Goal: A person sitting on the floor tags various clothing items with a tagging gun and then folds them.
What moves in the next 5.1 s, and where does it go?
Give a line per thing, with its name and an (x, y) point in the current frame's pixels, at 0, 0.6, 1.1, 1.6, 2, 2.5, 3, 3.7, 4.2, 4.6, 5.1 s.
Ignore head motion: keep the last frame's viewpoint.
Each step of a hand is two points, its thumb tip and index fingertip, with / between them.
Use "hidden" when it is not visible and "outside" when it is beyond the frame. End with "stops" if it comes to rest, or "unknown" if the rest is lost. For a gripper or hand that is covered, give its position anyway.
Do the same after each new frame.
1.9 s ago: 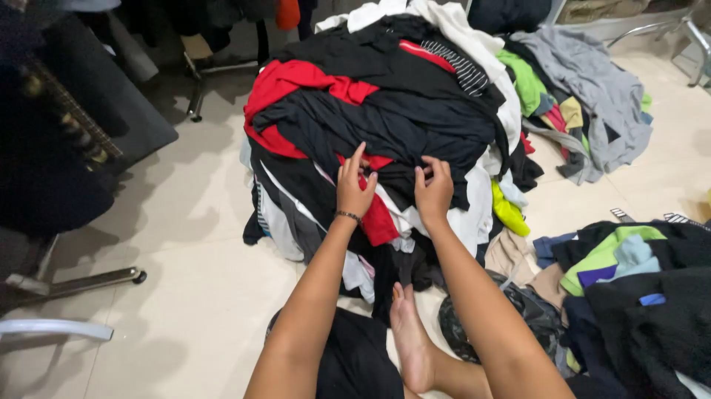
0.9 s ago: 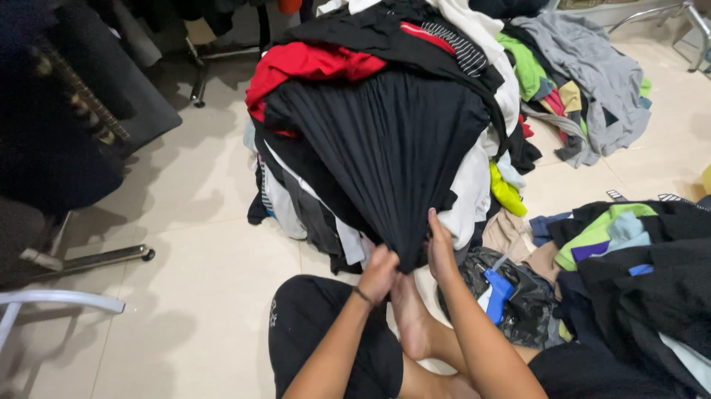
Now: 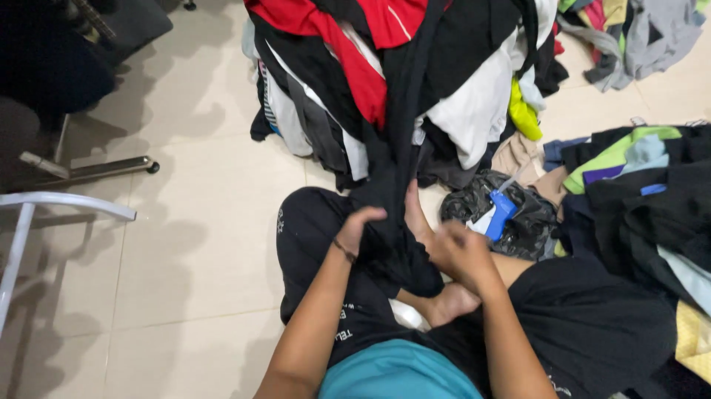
black garment: (394, 205) (390, 243) (416, 244) (442, 256) (442, 256) (435, 269) (438, 263) (416, 270) (429, 272) (430, 269) (439, 274)
left hand: (380, 215)/(387, 208) (362, 265)/(370, 235) (379, 252)/(384, 229) (415, 253)/(394, 204) (399, 220)/(404, 216) (386, 237)/(400, 229) (378, 238)/(383, 235) (413, 242)/(432, 218) (427, 243)/(433, 233) (400, 226)/(403, 254) (413, 227)/(442, 242)
right hand: (433, 235)/(436, 227) (416, 276)/(420, 267) (460, 234)/(465, 222) (497, 257)/(481, 232) (499, 255)/(482, 219) (499, 246)/(495, 244) (521, 248)/(513, 258) (418, 278)/(418, 271) (445, 246)/(452, 247) (468, 239)/(465, 236) (490, 237)/(486, 232)

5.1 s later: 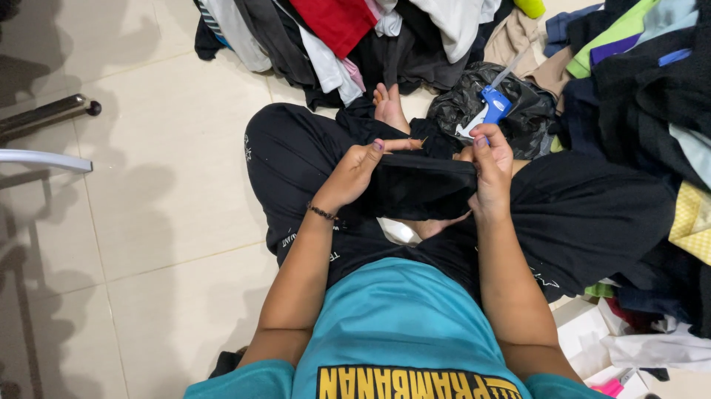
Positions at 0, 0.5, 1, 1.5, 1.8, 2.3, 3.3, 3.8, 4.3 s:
black garment: (420, 186) (413, 174) (408, 176) (413, 172) (411, 171) (414, 174) (425, 175) stops
left hand: (386, 135)/(422, 149) (384, 155)/(387, 151) (373, 153)/(379, 144) (383, 153)/(383, 151) (385, 152)/(383, 150) (398, 151)/(400, 143) (428, 139)/(433, 123) (424, 137)/(429, 122) (423, 139)/(427, 122)
right hand: (479, 138)/(474, 133) (453, 145)/(450, 139) (487, 113)/(509, 115) (512, 123)/(509, 113) (498, 132)/(491, 128) (468, 132)/(467, 129) (486, 127)/(484, 118) (492, 128)/(494, 124) (467, 135)/(474, 125)

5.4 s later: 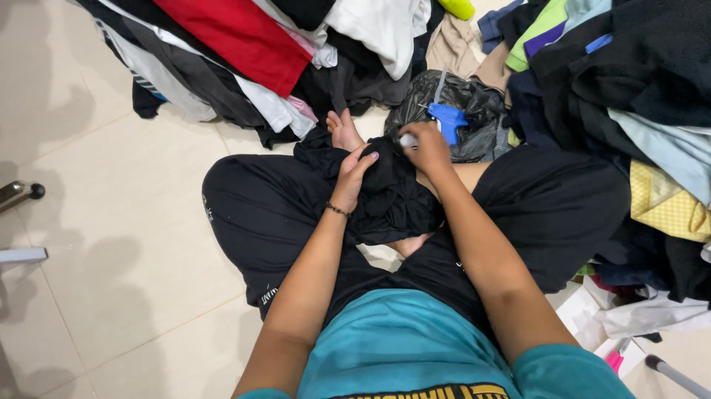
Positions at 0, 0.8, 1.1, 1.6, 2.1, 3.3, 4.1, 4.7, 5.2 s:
black garment: (389, 197) (391, 204) (390, 201) (392, 203) (397, 207) (397, 203) (392, 215) (383, 200) (379, 208)
blue tagging gun: (447, 119) (441, 115) (449, 116) (448, 106) (385, 142) (385, 142) (398, 165) (432, 126) (409, 157)
black-and-white striped tag: (408, 141) (376, 171) (381, 172) (391, 167) (409, 168) (408, 164) (408, 203) (368, 160) (375, 170)
left hand: (376, 155)/(379, 144) (374, 149)/(370, 138) (374, 155)/(374, 145) (379, 156)/(381, 145) (393, 161)/(393, 156) (393, 161)/(392, 154) (403, 182)/(403, 184) (353, 154)/(354, 147) (368, 158)/(358, 141)
right hand: (406, 151)/(401, 134) (437, 121)/(440, 118) (434, 133)/(468, 113) (423, 127)/(472, 82) (429, 135)/(411, 124) (445, 97)/(442, 91) (393, 183)/(380, 148) (445, 131)/(439, 106) (396, 159)/(396, 162)

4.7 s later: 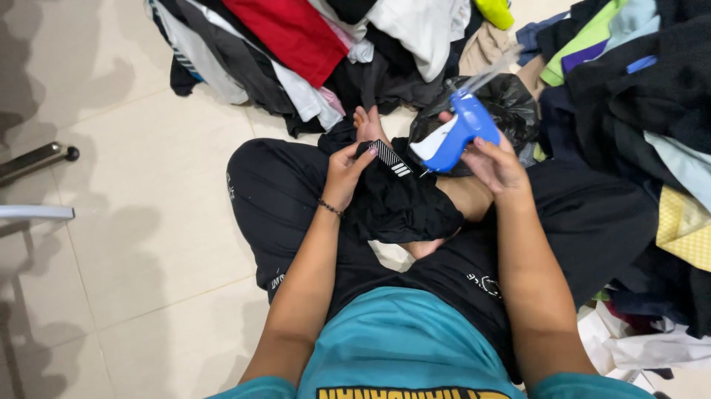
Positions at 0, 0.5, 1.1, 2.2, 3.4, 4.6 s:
black garment: (400, 199) (395, 207) (395, 210) (386, 199) stops
blue tagging gun: (458, 131) (431, 160) (430, 160) (450, 165) (446, 167) (433, 163)
black-and-white striped tag: (390, 158) (395, 170) (394, 171) (411, 174) (412, 183) (397, 181)
left hand: (376, 151)/(377, 145) (389, 156)/(382, 139) (391, 159)/(383, 138) (370, 154)/(382, 154) (384, 164)/(389, 158) (383, 150)/(389, 146)
right hand: (471, 137)/(468, 112) (418, 160)/(417, 163) (416, 165)/(419, 166) (441, 174)/(427, 176) (441, 176)/(432, 168) (419, 165)/(412, 163)

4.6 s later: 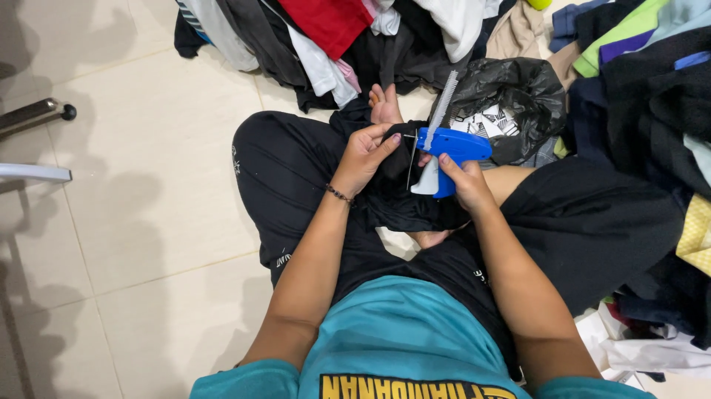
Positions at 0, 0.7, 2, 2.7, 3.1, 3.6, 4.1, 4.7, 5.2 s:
black garment: (398, 191) (396, 194) (400, 198) (402, 187) (405, 188) (407, 186) (415, 173) (376, 176) (344, 177)
blue tagging gun: (451, 151) (445, 150) (445, 151) (488, 114) (468, 120) stops
black-and-white striped tag: (411, 166) (404, 164) (405, 167) (382, 154) (384, 158) (392, 157) (391, 156) (340, 151) (287, 156)
left hand: (401, 133)/(407, 129) (406, 132)/(400, 122) (404, 139)/(405, 131) (359, 123)/(366, 125) (362, 126)/(366, 129) (372, 146)/(374, 133) (344, 133)/(353, 149) (295, 176)/(291, 143) (264, 160)/(241, 133)
right hand: (437, 152)/(428, 149) (426, 153)/(419, 151) (422, 158)/(417, 156) (482, 135)/(498, 99) (470, 144)/(485, 116) (451, 127)/(462, 105) (483, 128)/(473, 126) (464, 138)/(458, 137) (472, 121)/(464, 122)

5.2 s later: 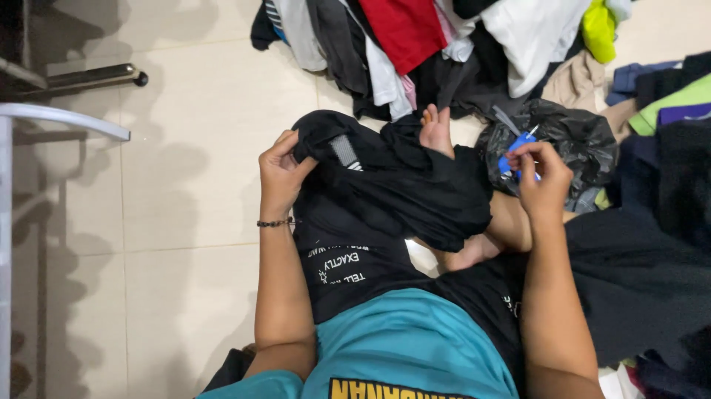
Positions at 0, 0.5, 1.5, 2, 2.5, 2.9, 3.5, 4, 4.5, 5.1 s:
black garment: (394, 183) (374, 180) (300, 170) (294, 149) (237, 170) (138, 165) (148, 166) (171, 188) (213, 113) (214, 138)
left hand: (323, 153)/(309, 124) (292, 166)/(277, 139) (199, 203)/(205, 189) (254, 178)/(277, 163) (179, 181)/(183, 156) (65, 216)/(57, 186) (72, 184)/(86, 162) (82, 166)/(100, 154) (205, 172)/(200, 185) (203, 188)/(186, 197)
right hand: (525, 154)/(517, 154) (449, 146)/(443, 143) (311, 129)/(306, 114) (254, 84)/(242, 96) (291, 194)/(267, 177) (200, 175)/(193, 156) (184, 186)/(188, 159) (225, 144)/(222, 147) (250, 184)/(272, 187) (242, 160)/(266, 157)

